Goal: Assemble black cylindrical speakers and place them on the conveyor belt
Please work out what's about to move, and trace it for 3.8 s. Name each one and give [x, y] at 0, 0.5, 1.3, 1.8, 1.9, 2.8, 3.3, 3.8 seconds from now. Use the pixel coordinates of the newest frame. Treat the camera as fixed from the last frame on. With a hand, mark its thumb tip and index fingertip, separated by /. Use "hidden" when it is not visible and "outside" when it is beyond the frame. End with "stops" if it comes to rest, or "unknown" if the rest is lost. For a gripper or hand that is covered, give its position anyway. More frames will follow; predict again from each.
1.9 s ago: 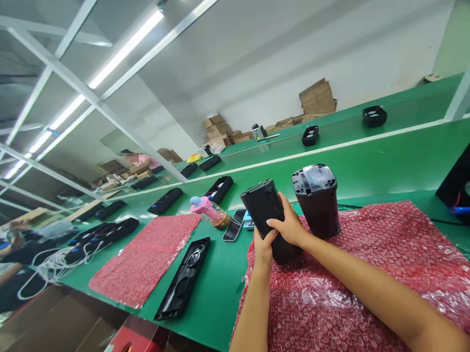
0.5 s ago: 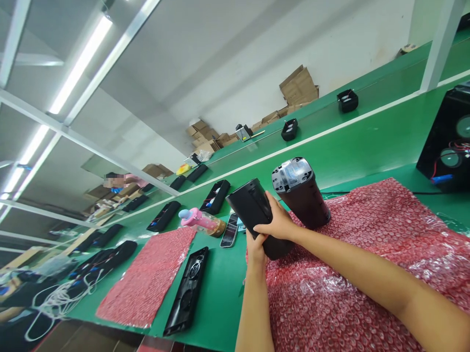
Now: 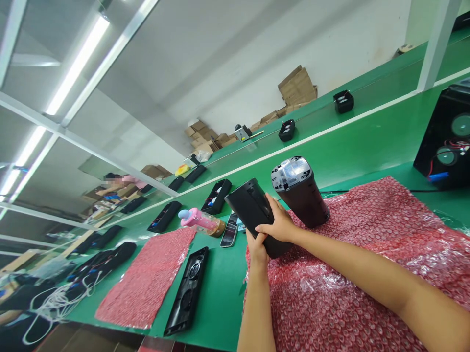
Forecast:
right hand: [258, 229]/[265, 194] [259, 229]/[267, 194] [266, 212]/[266, 195] [266, 212]/[266, 195] [266, 212]/[266, 194] [265, 216]/[267, 195] [266, 228]/[268, 194] [265, 225]/[269, 195]

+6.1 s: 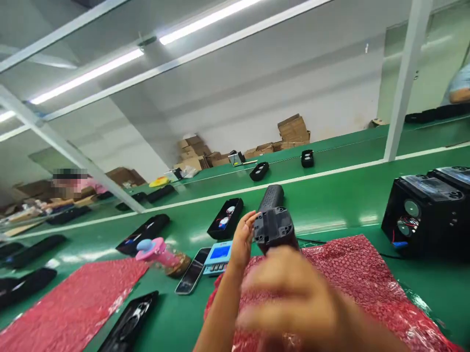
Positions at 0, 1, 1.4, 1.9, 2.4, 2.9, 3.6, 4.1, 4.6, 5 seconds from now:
black cylindrical speaker: [275, 233] [288, 248] [290, 250] [291, 249] [287, 251] stops
left hand: [250, 219]/[256, 210] [281, 256]/[263, 228] [284, 255]/[264, 229] [284, 255]/[262, 230] [279, 254]/[262, 231] [277, 251]/[264, 230] stops

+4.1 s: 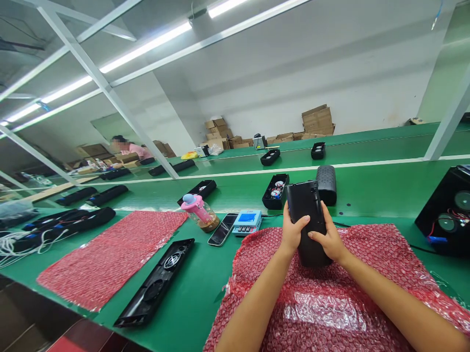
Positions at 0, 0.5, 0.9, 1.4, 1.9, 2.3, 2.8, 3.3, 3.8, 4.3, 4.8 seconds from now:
left hand: [309, 216]/[293, 201] [309, 216]/[292, 200] [309, 216]/[292, 200] [309, 216]/[293, 200] [318, 227]/[295, 197] [317, 221]/[296, 196] [317, 224]/[295, 197] [317, 226]/[294, 199] [317, 226]/[296, 200] [314, 222]/[291, 201] [310, 218]/[290, 202]

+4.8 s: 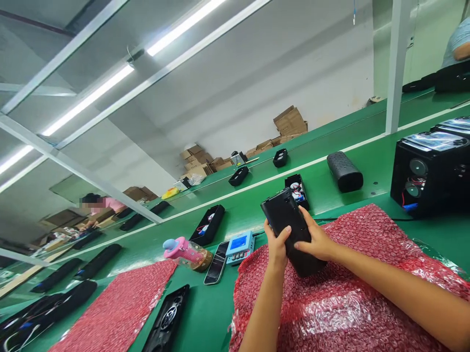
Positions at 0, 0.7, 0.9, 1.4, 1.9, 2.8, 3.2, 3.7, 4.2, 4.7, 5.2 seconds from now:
black cylindrical speaker: [293, 231] [273, 209] [246, 165] [247, 170] [267, 212] stops
open black speaker housing with drivers: [297, 191] [297, 191] [297, 191] [296, 184] [284, 182] [298, 244] [319, 332] [321, 343] [292, 336] [284, 310] [287, 306]
open black speaker housing with drivers: [207, 225] [207, 225] [207, 225] [207, 225] [212, 221] [201, 245] [239, 331] [258, 336] [250, 327] [249, 332] [248, 331]
left hand: [292, 227]/[273, 215] [282, 220]/[262, 209] [265, 199]/[246, 190] [265, 189]/[256, 183] [225, 210]/[221, 210] [212, 220]/[206, 242] [263, 304]/[249, 321] outside outside outside outside
right hand: [296, 243]/[299, 206] [311, 203]/[303, 202] [317, 186]/[306, 185] [311, 186]/[304, 184] [305, 188]/[300, 187] unknown

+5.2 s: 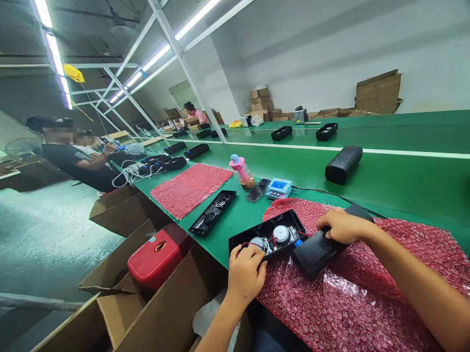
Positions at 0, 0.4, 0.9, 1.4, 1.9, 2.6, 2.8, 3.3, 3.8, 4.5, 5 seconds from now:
open black speaker housing with drivers: [332, 242] [338, 248] [344, 254] [344, 252] [344, 253] [344, 252] [345, 252] [346, 252] [347, 252] [333, 263] [333, 263]
long black speaker cover panel: [213, 212] [213, 212] [213, 212] [213, 212] [213, 212] [213, 212] [213, 212] [213, 212] [213, 212] [212, 215] [276, 207]
left hand: [262, 260]/[267, 259] [263, 259]/[267, 259] [265, 259]/[268, 258] [267, 260]/[268, 257] [268, 259]/[267, 257] [266, 254]/[266, 253] [264, 247]/[264, 246] [264, 243]/[262, 245] [254, 244]/[255, 237] [183, 230]/[186, 232] [238, 322]/[232, 261]
right hand: [332, 236]/[328, 239] [341, 249]/[338, 253] [352, 276]/[341, 279] [349, 274]/[344, 280] [351, 275]/[345, 281] [352, 275]/[339, 274] [351, 275]/[339, 274] [347, 277]/[339, 274] [345, 282]/[338, 274] [330, 268]/[322, 258] [205, 276]/[219, 221]

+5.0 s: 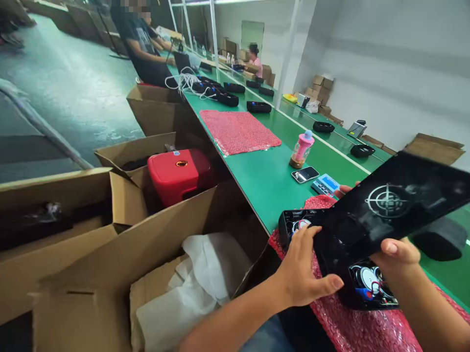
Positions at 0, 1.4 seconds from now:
long black speaker cover panel: [386, 210] [319, 230]
left hand: [342, 288]/[320, 229] [246, 274]/[246, 263]
right hand: [384, 241]/[352, 193] [323, 238]/[305, 209]

